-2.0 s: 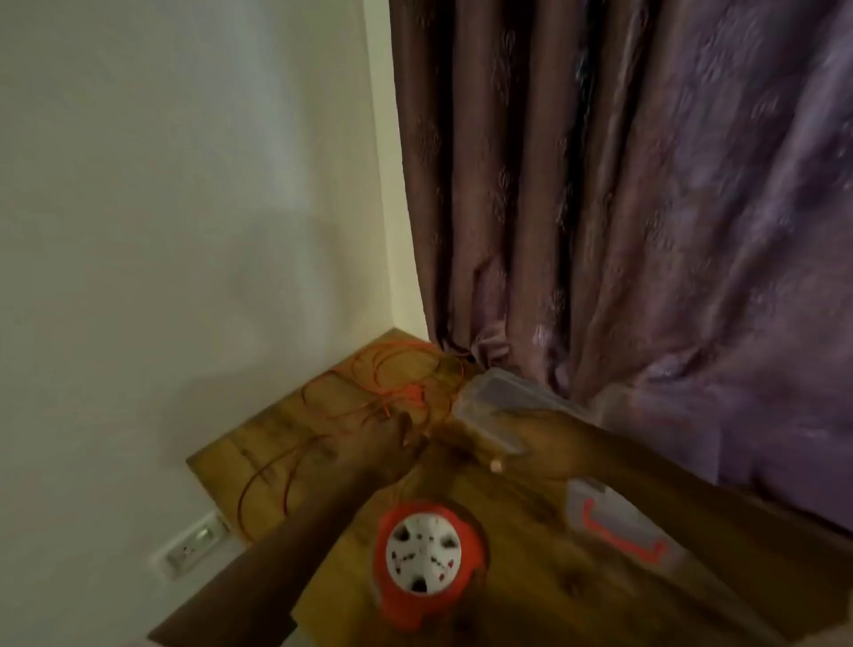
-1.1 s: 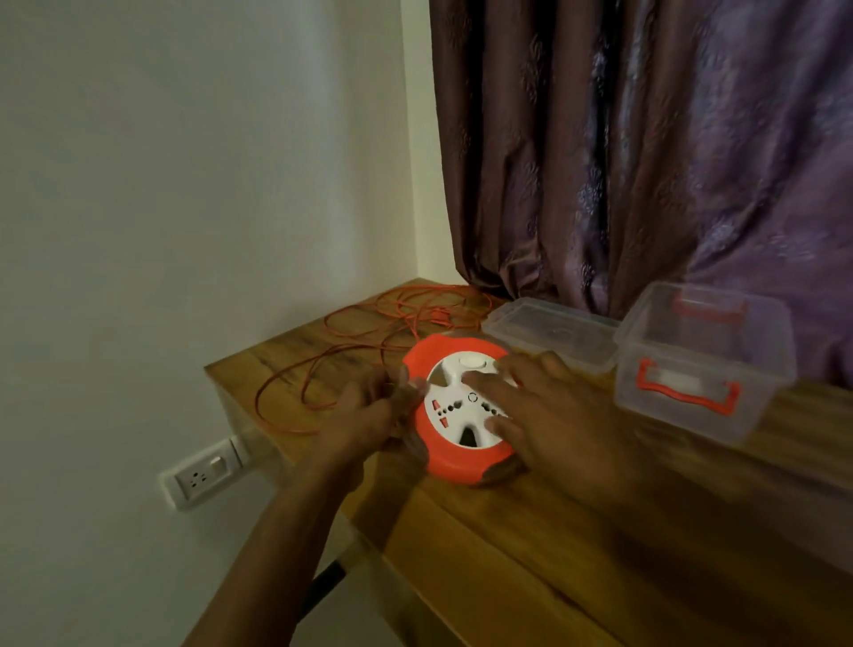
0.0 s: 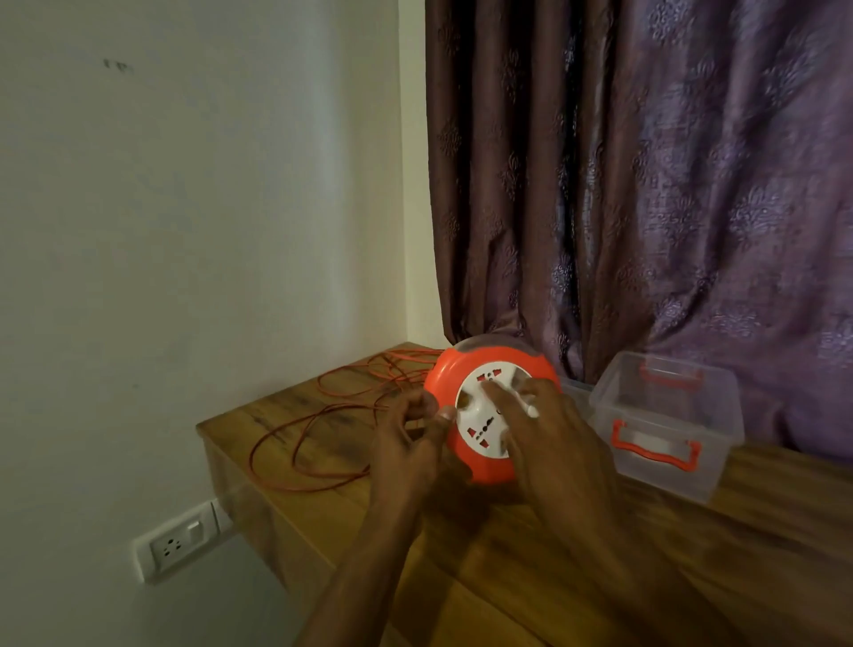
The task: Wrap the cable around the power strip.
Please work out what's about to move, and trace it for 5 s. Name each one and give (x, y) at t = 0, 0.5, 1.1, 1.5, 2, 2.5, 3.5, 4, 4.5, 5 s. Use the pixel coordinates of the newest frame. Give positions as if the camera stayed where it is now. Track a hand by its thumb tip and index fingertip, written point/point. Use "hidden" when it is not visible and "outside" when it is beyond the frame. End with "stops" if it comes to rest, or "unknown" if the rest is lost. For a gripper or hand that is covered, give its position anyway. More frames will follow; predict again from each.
orange and white power strip reel with cable: (496, 411) (500, 405) (495, 404) (504, 410) (504, 405) (502, 404) (503, 401) (503, 407) (522, 404) (520, 404)
left hand: (452, 399)/(441, 388) (455, 398)/(443, 385) (447, 392)/(438, 382) (461, 396)/(448, 383) (456, 392)/(446, 378) (455, 388)/(445, 378) (452, 382)/(434, 362) (456, 390)/(440, 370) (474, 387)/(459, 370) (465, 382)/(456, 368)
right hand: (493, 438)/(488, 376) (477, 412)/(510, 369) (503, 450)/(473, 386) (498, 412)/(520, 368) (510, 458)/(486, 387) (525, 461)/(483, 395) (526, 443)/(485, 384) (505, 418)/(516, 365) (499, 399)/(533, 357) (527, 432)/(486, 373)

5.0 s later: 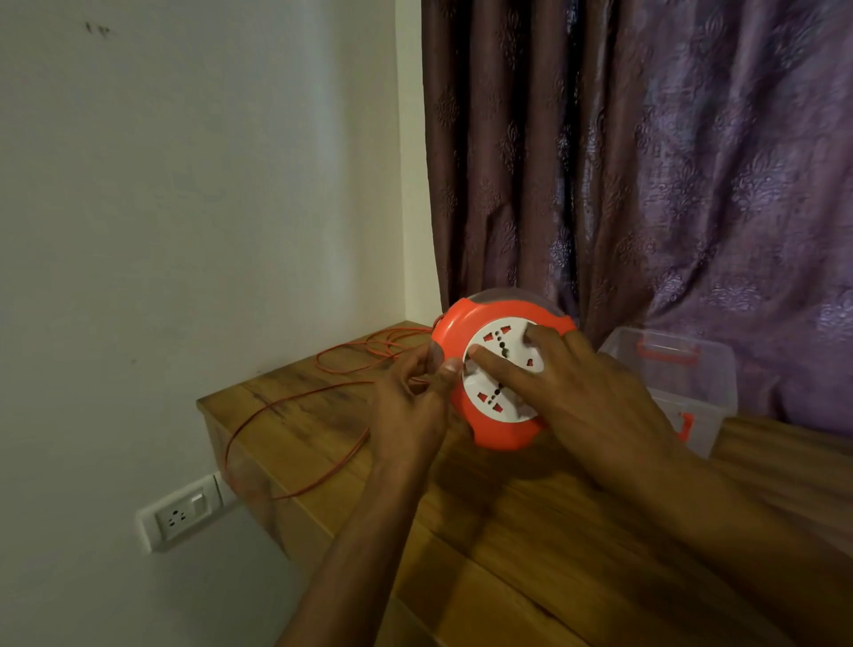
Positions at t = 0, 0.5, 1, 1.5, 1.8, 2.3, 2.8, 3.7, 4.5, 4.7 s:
orange and white power strip reel with cable: (508, 370) (514, 369) (512, 366) (532, 373) (540, 381) (577, 397) (550, 382) (524, 363) (534, 376) (543, 374)
left hand: (457, 352)/(448, 339) (463, 359)/(444, 339) (461, 354)/(441, 336) (487, 355)/(466, 335) (492, 359)/(474, 342) (527, 375)/(512, 357) (503, 358)/(501, 346) (484, 336)/(481, 321) (493, 352)/(496, 351) (503, 345)/(508, 339)
right hand: (519, 402)/(477, 343) (496, 368)/(525, 330) (530, 395)/(483, 347) (518, 365)/(550, 341) (549, 420)/(513, 358) (553, 417)/(568, 348) (560, 424)/(523, 362) (534, 407)/(495, 350) (538, 409)/(521, 347) (548, 409)/(512, 366)

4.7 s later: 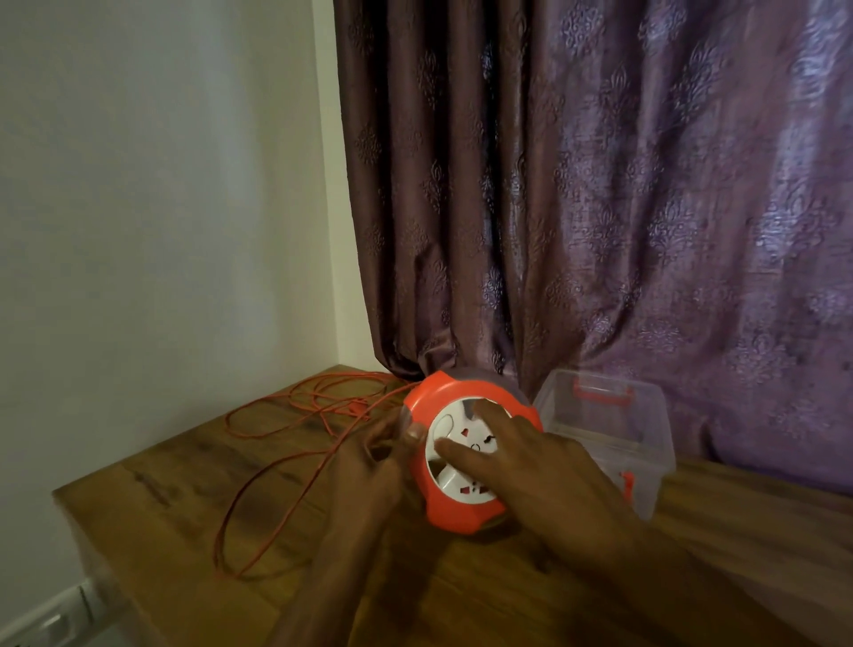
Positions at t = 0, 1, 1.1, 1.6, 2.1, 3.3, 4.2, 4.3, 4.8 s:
orange and white power strip reel with cable: (472, 450) (477, 417) (468, 413) (430, 391) (408, 403) (398, 416) (404, 420) stops
left hand: (425, 417)/(429, 410) (424, 411)/(419, 395) (413, 408)/(410, 392) (376, 385)/(370, 370) (350, 402)/(338, 386) (341, 405)/(335, 388) stops
right hand: (481, 489)/(436, 442) (470, 421)/(483, 372) (476, 440)/(470, 388) (412, 439)/(402, 381) (407, 427)/(415, 375) (402, 446)/(383, 396) (403, 434)/(408, 380) (410, 444)/(388, 395) (404, 457)/(373, 403)

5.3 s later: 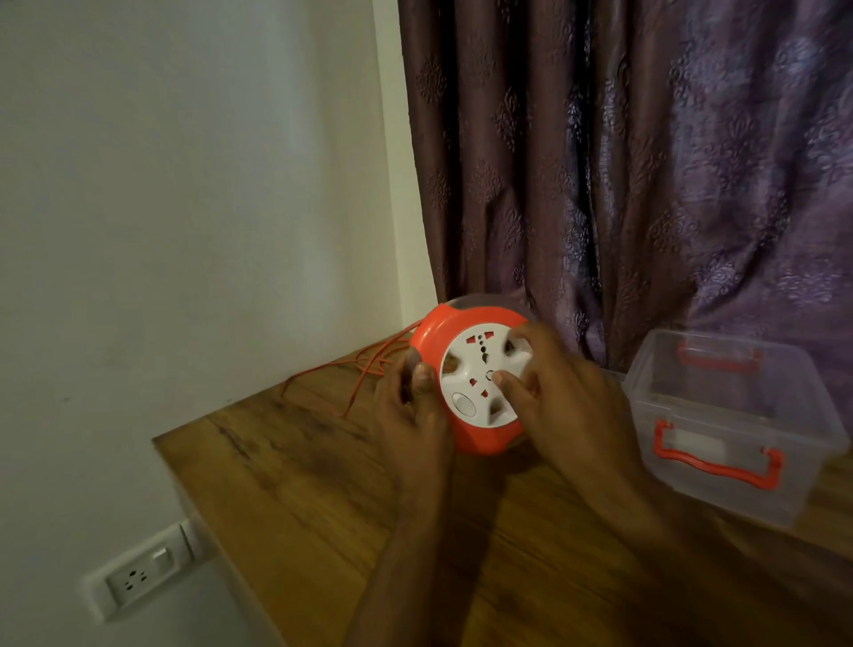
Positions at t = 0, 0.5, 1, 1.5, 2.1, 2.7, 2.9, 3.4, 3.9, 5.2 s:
orange and white power strip reel with cable: (486, 375) (494, 374) (490, 373) (491, 372) (488, 372) (507, 374) (491, 370) (492, 372) (505, 376) (508, 379)
left hand: (423, 360)/(419, 345) (433, 363)/(428, 347) (430, 363)/(428, 349) (429, 362)/(423, 347) (422, 363)/(413, 346) (442, 362)/(438, 350) (426, 362)/(420, 349) (429, 361)/(428, 354) (444, 365)/(432, 342) (448, 365)/(438, 347)
right hand: (493, 375)/(508, 335) (480, 392)/(480, 329) (496, 393)/(471, 342) (485, 403)/(465, 339) (494, 406)/(460, 365) (480, 380)/(512, 334) (503, 378)/(497, 325) (484, 405)/(465, 341) (490, 368)/(518, 330) (484, 385)/(513, 339)

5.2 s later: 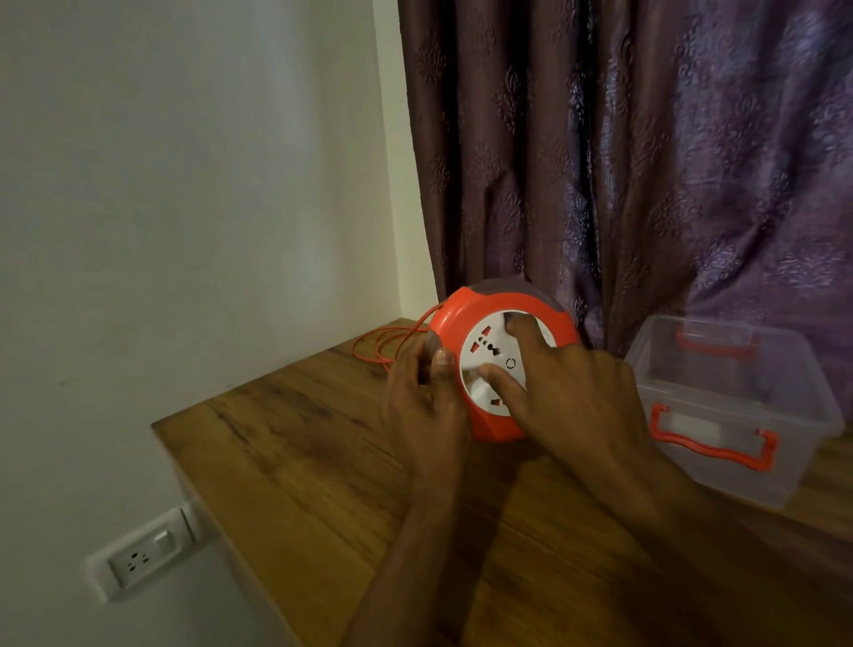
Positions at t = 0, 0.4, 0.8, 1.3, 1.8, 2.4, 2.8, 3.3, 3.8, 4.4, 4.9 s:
orange and white power strip reel with cable: (505, 362) (481, 358) (487, 358) (502, 363) (484, 358) (498, 355) (494, 357) (490, 357) (505, 359) (493, 356) (513, 361)
left hand: (445, 348)/(435, 330) (419, 349)/(410, 332) (426, 346)/(420, 330) (442, 348)/(432, 332) (421, 349)/(418, 335) (436, 345)/(435, 334) (433, 347)/(427, 332) (423, 347)/(423, 332) (444, 345)/(441, 329) (429, 346)/(424, 330) (453, 349)/(444, 329)
right hand: (481, 368)/(511, 322) (500, 399)/(453, 359) (492, 402)/(451, 351) (479, 373)/(502, 324) (488, 400)/(448, 366) (479, 381)/(483, 316) (498, 364)/(504, 320) (504, 405)/(459, 345) (481, 365)/(513, 316) (498, 401)/(459, 345) (499, 350)/(530, 327)

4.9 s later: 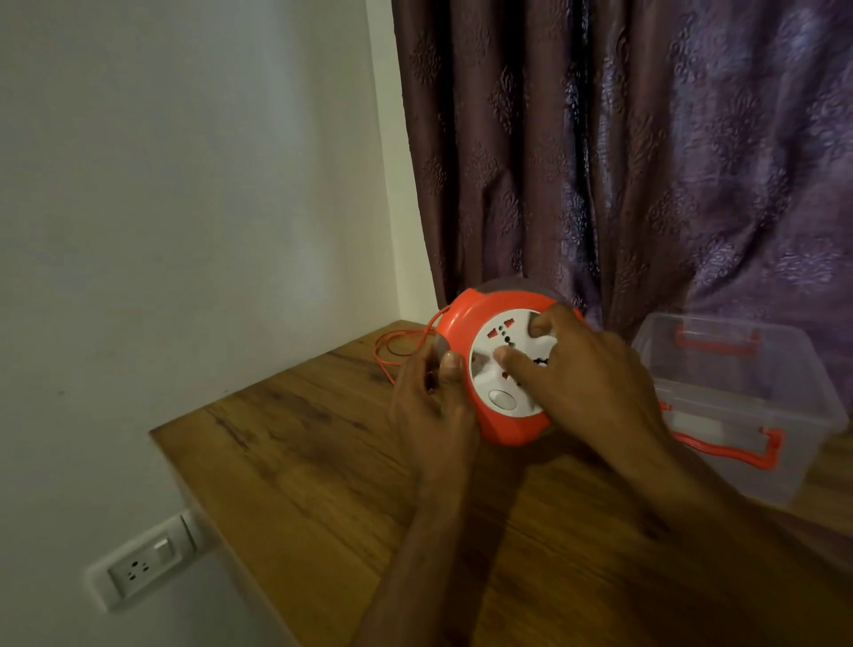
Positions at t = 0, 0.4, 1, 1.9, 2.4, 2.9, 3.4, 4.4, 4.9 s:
orange and white power strip reel with cable: (514, 362) (491, 356) (497, 355) (490, 353) (494, 353) (502, 357) (484, 354) (493, 358) (498, 359)
left hand: (454, 350)/(444, 330) (424, 350)/(421, 335) (432, 349)/(426, 335) (427, 348)/(416, 331) (434, 350)/(424, 334) (441, 350)/(434, 337) (423, 351)/(411, 337) unknown
right hand: (500, 351)/(531, 327) (504, 416)/(460, 350) (482, 389)/(470, 318) (494, 394)/(451, 345) (487, 389)/(474, 321) (482, 368)/(495, 310) (492, 402)/(449, 361) unknown

